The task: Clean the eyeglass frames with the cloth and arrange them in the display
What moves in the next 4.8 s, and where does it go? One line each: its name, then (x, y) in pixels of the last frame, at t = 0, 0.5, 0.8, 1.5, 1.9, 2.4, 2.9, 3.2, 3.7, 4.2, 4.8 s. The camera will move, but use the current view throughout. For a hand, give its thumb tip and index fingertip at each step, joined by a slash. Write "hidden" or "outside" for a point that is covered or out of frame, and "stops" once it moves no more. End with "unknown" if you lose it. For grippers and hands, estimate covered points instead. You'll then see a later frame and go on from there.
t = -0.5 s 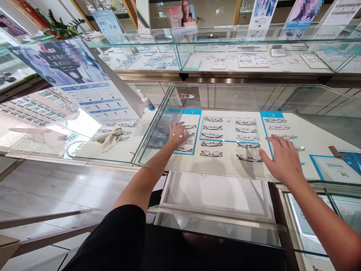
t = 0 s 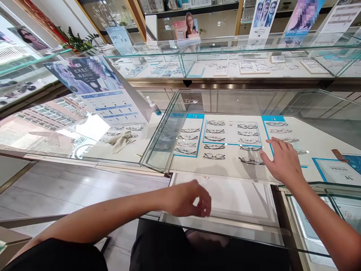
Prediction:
silver rimless eyeglasses: (191, 102) (191, 102) (190, 102) (205, 193) (211, 197) (219, 193) (205, 148) (193, 128) (194, 123) stops
left hand: (204, 205)/(207, 210) (188, 108)/(189, 105) (191, 109)/(190, 105) (196, 210)/(201, 190) (206, 190)/(206, 191) (213, 190)/(212, 191) (208, 140)/(205, 144) (197, 127)/(197, 128) (190, 117)/(192, 121) stops

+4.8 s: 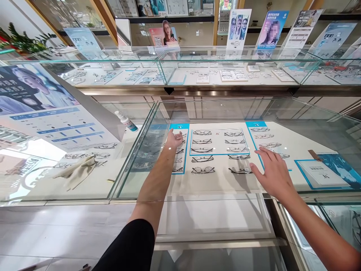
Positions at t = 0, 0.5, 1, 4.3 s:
empty white drawer: (213, 220) (213, 220) (220, 226) hidden
left hand: (173, 127)/(177, 131) (227, 182)/(221, 183) outside/(196, 232) (26, 269)/(50, 255)
right hand: (253, 163)/(255, 152) (254, 162)/(255, 152) (254, 162)/(256, 152) (208, 189)/(215, 167)

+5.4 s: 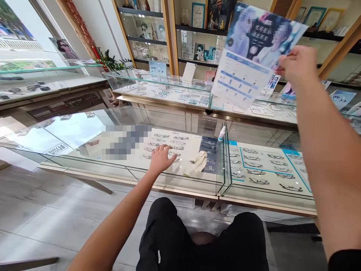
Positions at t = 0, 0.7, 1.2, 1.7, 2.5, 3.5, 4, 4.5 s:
beige cleaning cloth: (198, 162) (198, 162) (198, 159) (172, 153) (128, 143) (126, 147) stops
blue and white advertising stand: (255, 59) hidden hidden hidden (322, 165) stops
small white spray bottle: (222, 134) (222, 134) (222, 134) (222, 134) (223, 131) (262, 144) (259, 145) (258, 147)
white drawer with small items: hidden hidden hidden hidden hidden (182, 192) (179, 193) (175, 207)
left hand: (175, 154)/(172, 149) (185, 154)/(182, 152) (199, 157)/(196, 157) unknown

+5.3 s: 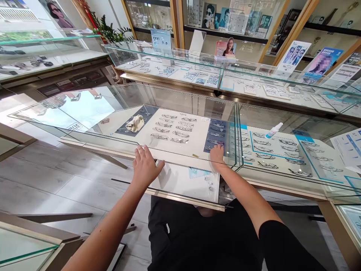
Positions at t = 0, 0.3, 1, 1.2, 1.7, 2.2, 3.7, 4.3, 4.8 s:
light metal eyeglasses: (215, 149) (214, 151) (186, 173) (195, 156) (212, 144) (214, 146) stops
dark-rimmed eyeglasses bunch: hidden hidden hidden hidden hidden hidden (215, 135) (213, 134) (185, 173)
right hand: (214, 151)/(212, 152) (214, 153)/(212, 154) (196, 182)/(192, 179) (204, 165)/(200, 159) (213, 152)/(213, 148) (194, 172)/(195, 173) (217, 138)/(215, 138) (211, 138)/(211, 137) (190, 178)/(192, 177)

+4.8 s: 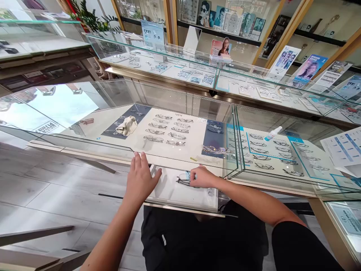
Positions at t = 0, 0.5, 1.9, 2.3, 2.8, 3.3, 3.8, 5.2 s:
dark-rimmed eyeglasses bunch: (185, 179) (210, 140) (216, 139) stops
black eyeglasses bunch: (215, 127) hidden hidden hidden (214, 128) (213, 128) (212, 128) (191, 166)
right hand: (191, 185)/(193, 184) (217, 142)/(220, 143) (188, 163)/(186, 163) (210, 132)/(211, 129) (215, 131)/(214, 130) (213, 130)/(211, 130) (213, 130)/(212, 130) (194, 168)/(196, 168)

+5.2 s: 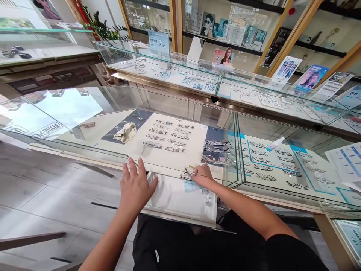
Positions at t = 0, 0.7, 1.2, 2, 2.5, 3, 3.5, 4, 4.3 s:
black eyeglasses bunch: (190, 175) (210, 132) (215, 131) (218, 134) stops
thin dark wire eyeglasses: (176, 145) (176, 145) (176, 145) (176, 145) (176, 145) (179, 145) (177, 150) (184, 190) (200, 205)
left hand: (155, 174)/(139, 159) (155, 177)/(138, 160) (155, 177)/(138, 161) (160, 184)/(158, 182) (175, 155)/(176, 150) (174, 150)/(175, 150) (175, 154)/(175, 154) (174, 193)/(176, 193) (185, 212)/(190, 216)
right hand: (193, 178)/(195, 177) (216, 135)/(218, 136) (216, 133)/(217, 134) (232, 143)/(232, 142) (253, 169)/(255, 166) stops

